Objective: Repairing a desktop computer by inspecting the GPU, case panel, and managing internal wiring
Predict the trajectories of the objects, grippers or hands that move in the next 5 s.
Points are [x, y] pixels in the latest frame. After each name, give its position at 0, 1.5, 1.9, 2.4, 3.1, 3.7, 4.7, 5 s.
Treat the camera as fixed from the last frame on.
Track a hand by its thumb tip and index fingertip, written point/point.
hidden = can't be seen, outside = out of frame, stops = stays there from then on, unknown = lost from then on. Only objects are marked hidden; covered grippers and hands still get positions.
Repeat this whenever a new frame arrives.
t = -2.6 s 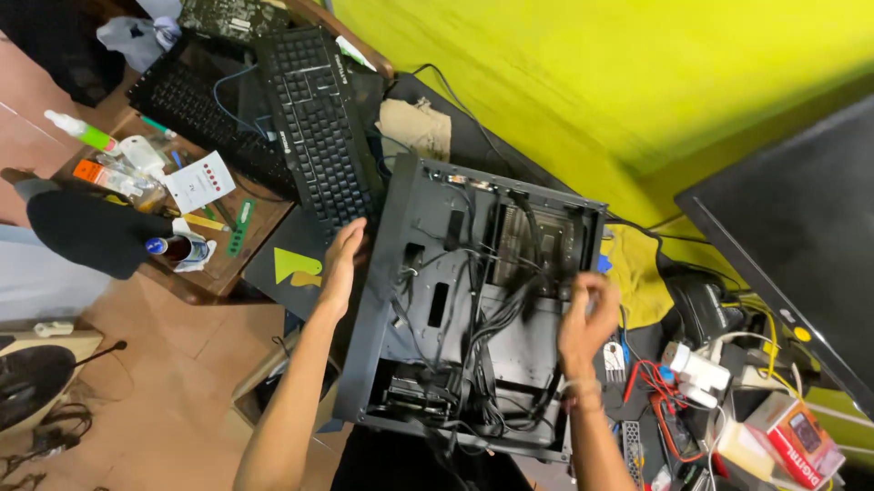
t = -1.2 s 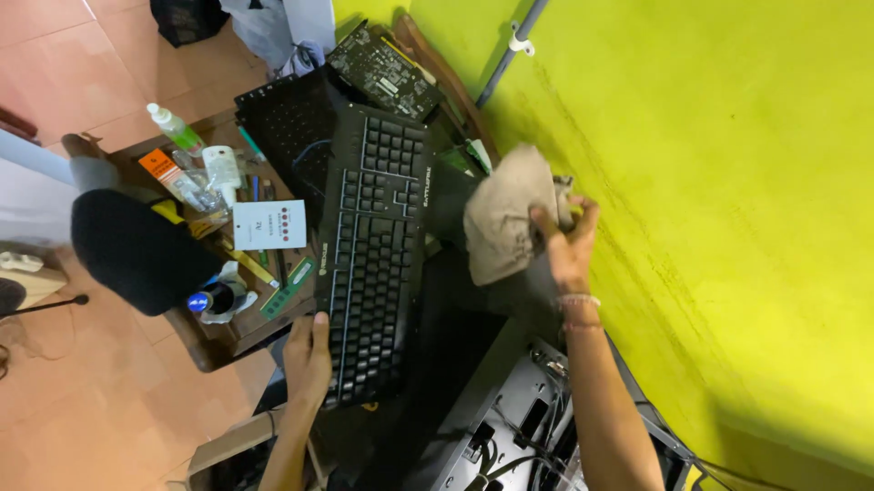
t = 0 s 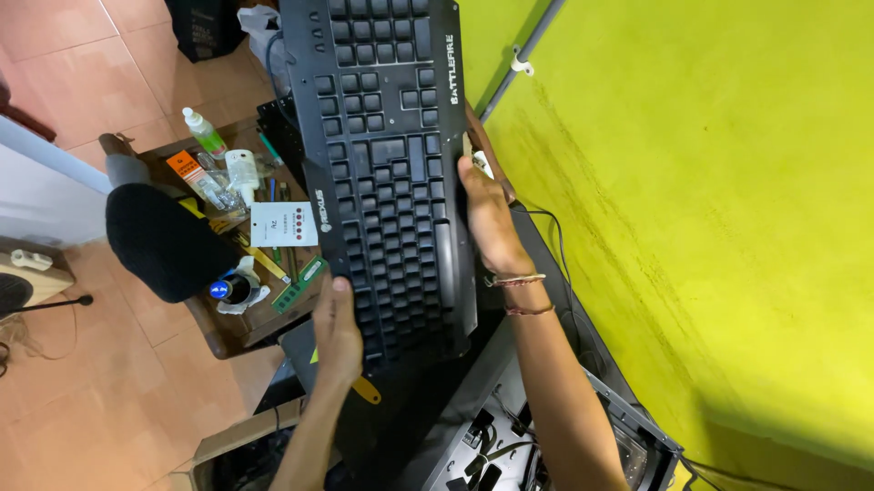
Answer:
black Battlefire keyboard: [389, 170] [381, 220] [388, 219] [391, 227] [392, 240] [382, 237] [371, 237] [368, 230]
dark translucent sheet: hidden hidden hidden hidden [436, 202] [455, 204] [498, 195] [499, 202]
left hand: [342, 278]/[353, 257] [362, 165]/[337, 162] [407, 286]/[454, 194] [409, 290]/[485, 220] [395, 305]/[466, 241] [387, 305]/[453, 248] [381, 302]/[447, 250] [388, 295]/[446, 239]
right hand: [465, 140]/[448, 151] [508, 187]/[497, 190] [506, 201]/[498, 207] [503, 212]/[491, 222] [470, 244]/[459, 239] [488, 219]/[488, 217] [541, 189]/[540, 188] [537, 206]/[541, 202]

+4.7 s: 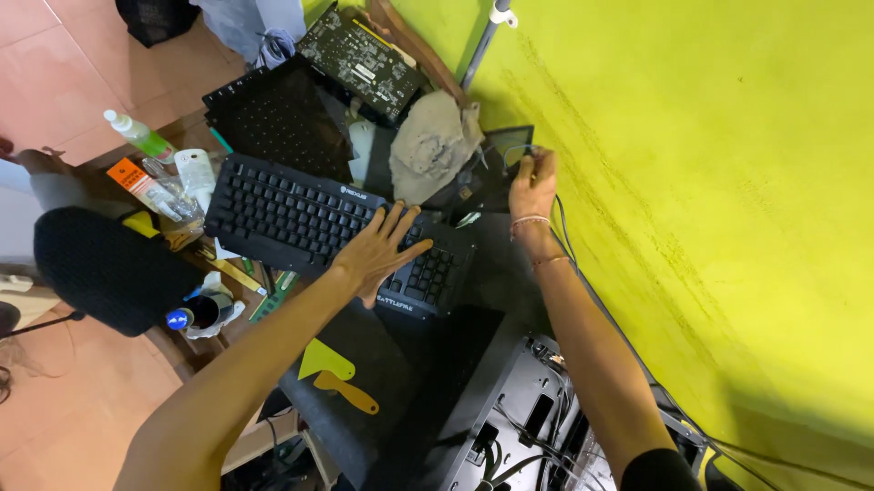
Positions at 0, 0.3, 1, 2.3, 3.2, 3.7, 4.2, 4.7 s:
black Battlefire keyboard: [339, 235] [335, 226] [329, 237] [327, 222] [323, 208] stops
lime green plastic scraper: [324, 361] [324, 361] [324, 361] [324, 361] [324, 361] [324, 361] [319, 350] [326, 329]
orange plastic scraper: [347, 391] [347, 391] [347, 391] [347, 391] [347, 391] [347, 391] [313, 400] [272, 353]
dark translucent sheet: [478, 170] [480, 178] [435, 175] [389, 148] stops
left hand: [361, 303]/[427, 239] [368, 295]/[426, 226] [373, 284]/[425, 235] [390, 284]/[424, 209] [389, 347]/[389, 329] [352, 401]/[344, 376] [332, 411]/[292, 408] [259, 373]/[264, 366]
right hand: [530, 155]/[530, 154] [528, 175]/[532, 169] [477, 185]/[485, 171] [486, 233]/[484, 238] [417, 366]/[399, 344] [350, 374]/[339, 364] [333, 353]/[341, 319] [321, 329]/[349, 315]

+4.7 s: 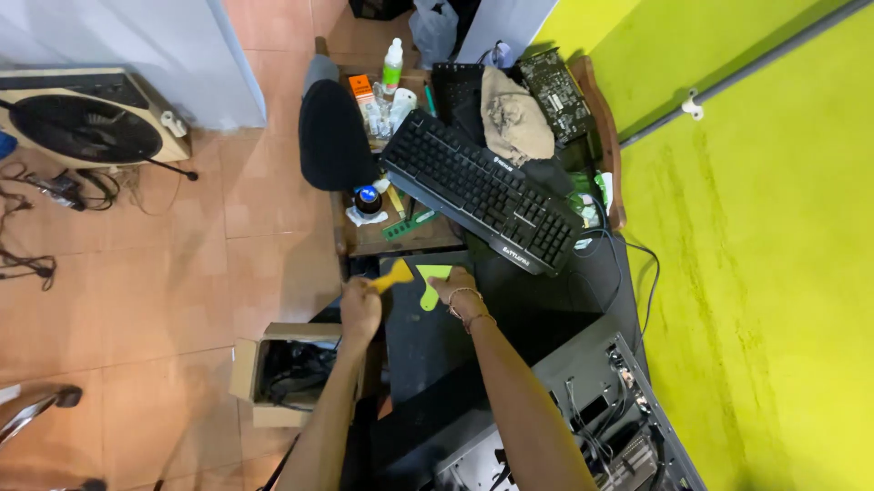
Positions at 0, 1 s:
lime green plastic scraper: [433, 284] [428, 222]
orange plastic scraper: [391, 277] [408, 232]
left hand: [369, 287]/[371, 285] [402, 251]/[408, 237]
right hand: [430, 281]/[449, 285] [434, 225]/[430, 234]

